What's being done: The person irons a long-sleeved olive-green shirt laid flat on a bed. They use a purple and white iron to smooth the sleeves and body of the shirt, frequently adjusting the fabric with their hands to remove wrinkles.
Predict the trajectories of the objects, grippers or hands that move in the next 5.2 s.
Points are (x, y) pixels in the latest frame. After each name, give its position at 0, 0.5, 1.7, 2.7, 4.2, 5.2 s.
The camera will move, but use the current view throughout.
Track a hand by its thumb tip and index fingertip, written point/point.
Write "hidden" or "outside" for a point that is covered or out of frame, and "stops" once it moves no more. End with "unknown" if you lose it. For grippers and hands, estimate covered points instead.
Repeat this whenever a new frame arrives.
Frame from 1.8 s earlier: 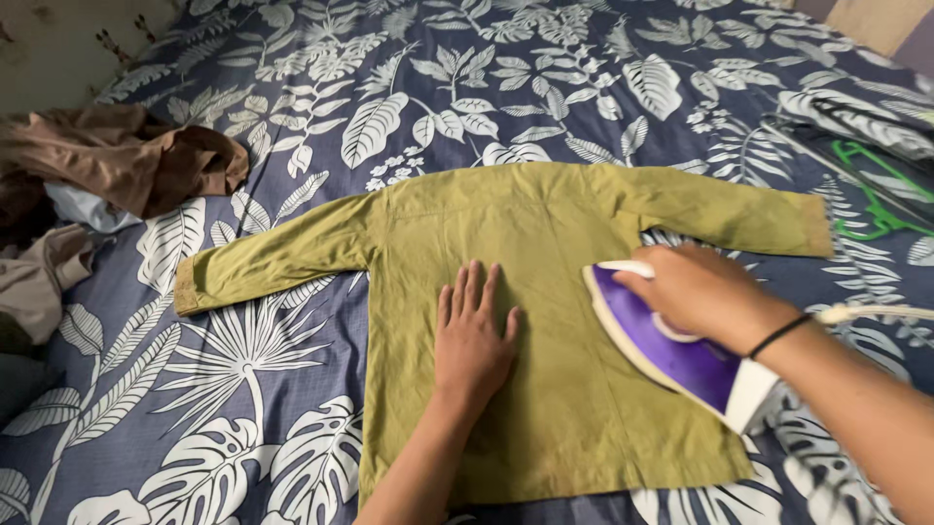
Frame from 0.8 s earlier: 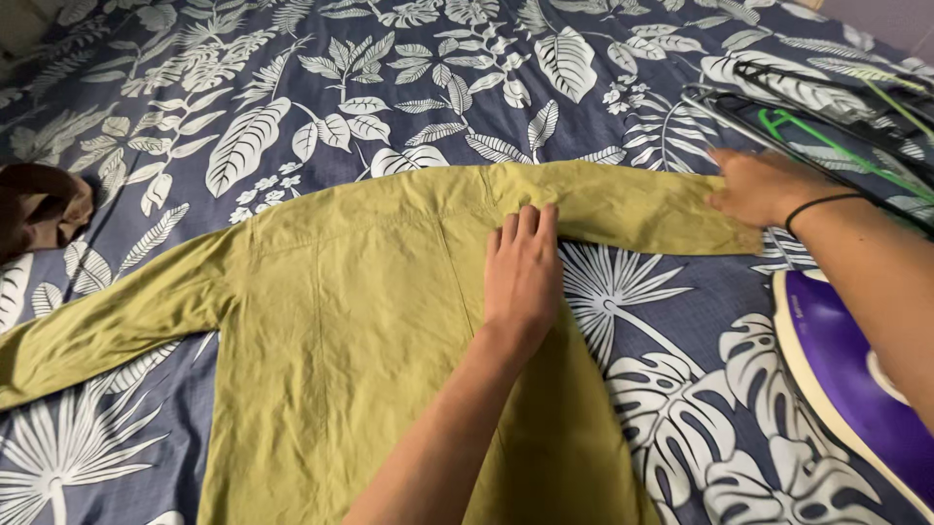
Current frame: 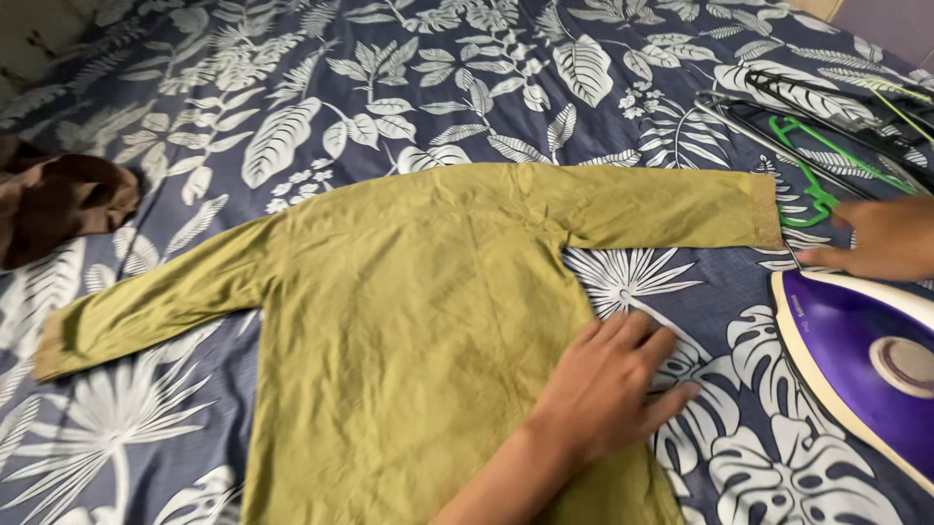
purple and white iron: (881, 365) (874, 368) (372, 485) (250, 392) (127, 455) (213, 408)
olive-green long-sleeved shirt: (426, 335) (426, 335) (426, 335) (426, 335) (404, 354) (418, 348)
left hand: (697, 402)/(668, 354) (660, 516)/(654, 475) outside/(486, 511) (292, 369)/(262, 321) (241, 367)/(229, 373) (263, 355)/(254, 359)
right hand: (800, 263)/(831, 225) (823, 294)/(816, 259) (474, 294)/(472, 259) (361, 275)/(362, 253) (282, 303)/(307, 298) (295, 305)/(314, 288)

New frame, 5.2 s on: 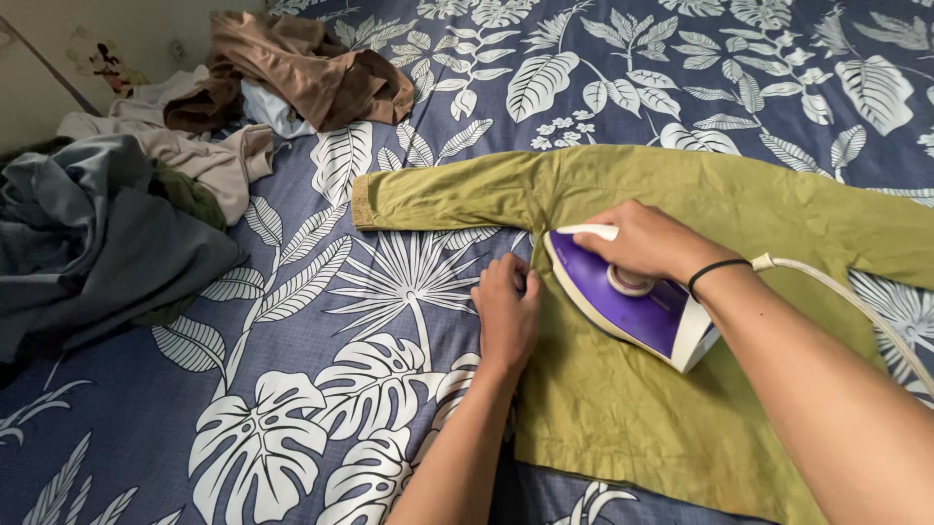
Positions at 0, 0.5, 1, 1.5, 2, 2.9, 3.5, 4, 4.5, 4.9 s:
purple and white iron: (630, 296) (649, 351) (674, 425) (669, 361) (710, 445) (636, 443) (752, 461) (695, 462) (637, 453) (668, 478)
left hand: (535, 274)/(527, 275) (535, 265)/(521, 272) (526, 263)/(515, 266) (526, 261)/(520, 266) (554, 351)/(529, 336) (530, 452)/(507, 439) (518, 447)/(501, 447) (512, 450)/(501, 450) stops
right hand: (582, 240)/(586, 232) (577, 311)/(571, 302) (587, 392)/(576, 368) (592, 332)/(592, 321) (630, 420)/(617, 400) (551, 416)/(551, 396) (662, 430)/(648, 414) (616, 433)/(598, 416) (555, 433)/(556, 404) (598, 454)/(589, 420)

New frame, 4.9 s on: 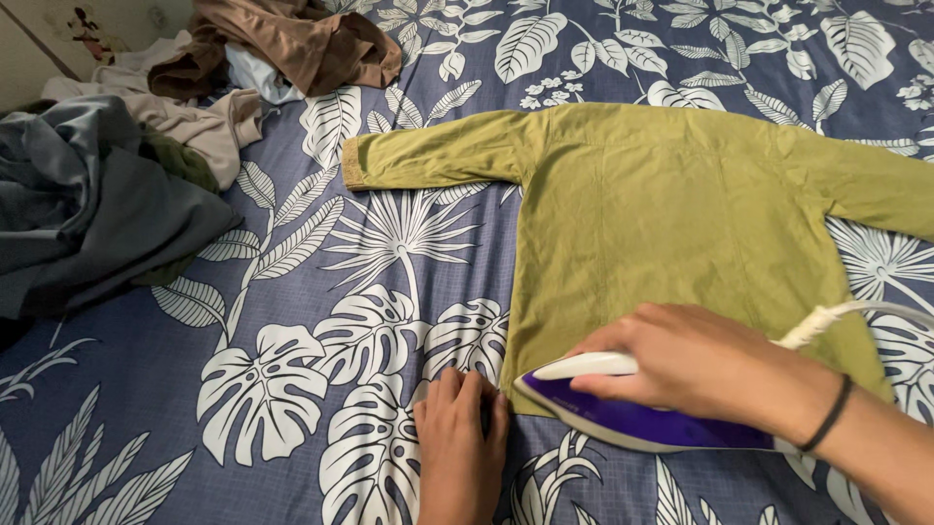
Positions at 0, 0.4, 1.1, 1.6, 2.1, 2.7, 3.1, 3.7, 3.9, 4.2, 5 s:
purple and white iron: (649, 405) (636, 359) (612, 300) (630, 355) (602, 252) (612, 220) (607, 277) (593, 233) (607, 215) (621, 229) (616, 324)
left hand: (503, 398)/(490, 399) (503, 405)/(491, 398) (512, 371)/(495, 350) (538, 248)/(539, 208) (527, 251)/(530, 204) (525, 254)/(526, 202) (527, 248)/(522, 203) (521, 246)/(513, 200) (522, 245)/(507, 203) (517, 232)/(509, 233) (517, 239)/(513, 241)
right hand: (585, 386)/(578, 360) (589, 294)/(603, 283) (561, 229)/(578, 240) (581, 294)/(601, 285) (575, 192)/(597, 191) (574, 158)/(587, 163) (559, 211)/(568, 216) (563, 171)/(586, 175) (575, 150)/(594, 158) (576, 169)/(591, 169) (567, 267)/(587, 265)

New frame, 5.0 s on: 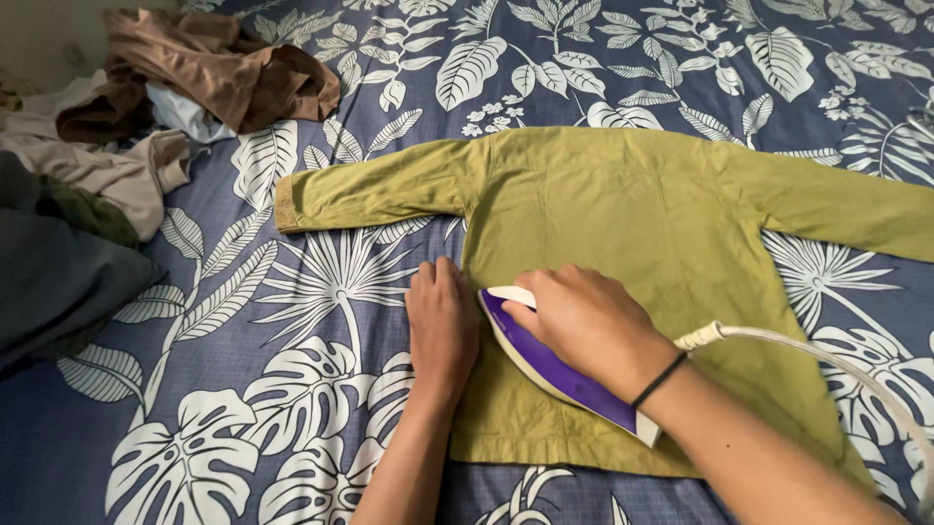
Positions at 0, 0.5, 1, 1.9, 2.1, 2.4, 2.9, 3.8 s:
purple and white iron: (562, 362) (660, 352) (764, 352) (680, 422) (738, 423) (835, 430) (817, 434) (685, 283)
left hand: (460, 276)/(457, 277) (462, 276)/(458, 277) (466, 279)/(458, 281) (483, 307)/(467, 302) (481, 305)/(464, 307) (482, 307)/(464, 304) (499, 301)/(487, 267) (597, 264)/(589, 220)
right hand: (508, 306)/(529, 301) (611, 286)/(639, 288) (707, 289)/(719, 287) (592, 391)/(599, 374) (649, 392)/(652, 376) (737, 382)/(730, 379) (746, 389)/(723, 358) (655, 221)/(671, 222)

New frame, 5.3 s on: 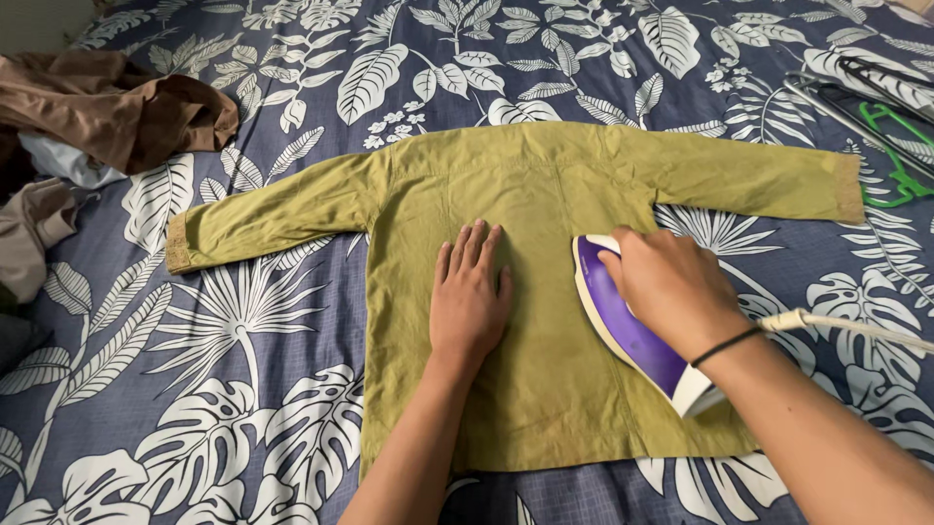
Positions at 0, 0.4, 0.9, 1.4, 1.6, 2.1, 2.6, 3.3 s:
purple and white iron: (642, 321) (617, 256) (623, 230) (599, 272) (581, 273) (463, 252) (410, 199) (405, 195)
olive-green long-sleeved shirt: (522, 284) (522, 284) (522, 284) (522, 284) (522, 284) (505, 276) (468, 251) (472, 253)
left hand: (504, 271)/(493, 225) (534, 246)/(526, 199) (529, 234)/(508, 189) (416, 238)/(387, 201) (387, 242)/(356, 205) (324, 239)/(300, 206) (272, 224)/(243, 199) (190, 245)/(182, 246)
right hand: (602, 258)/(623, 255) (583, 201)/(604, 201) (582, 181)/(590, 175) (541, 229)/(548, 218) (519, 230)/(527, 217) (413, 212)/(419, 199) (361, 158)/(382, 152) (340, 158)/(358, 162)

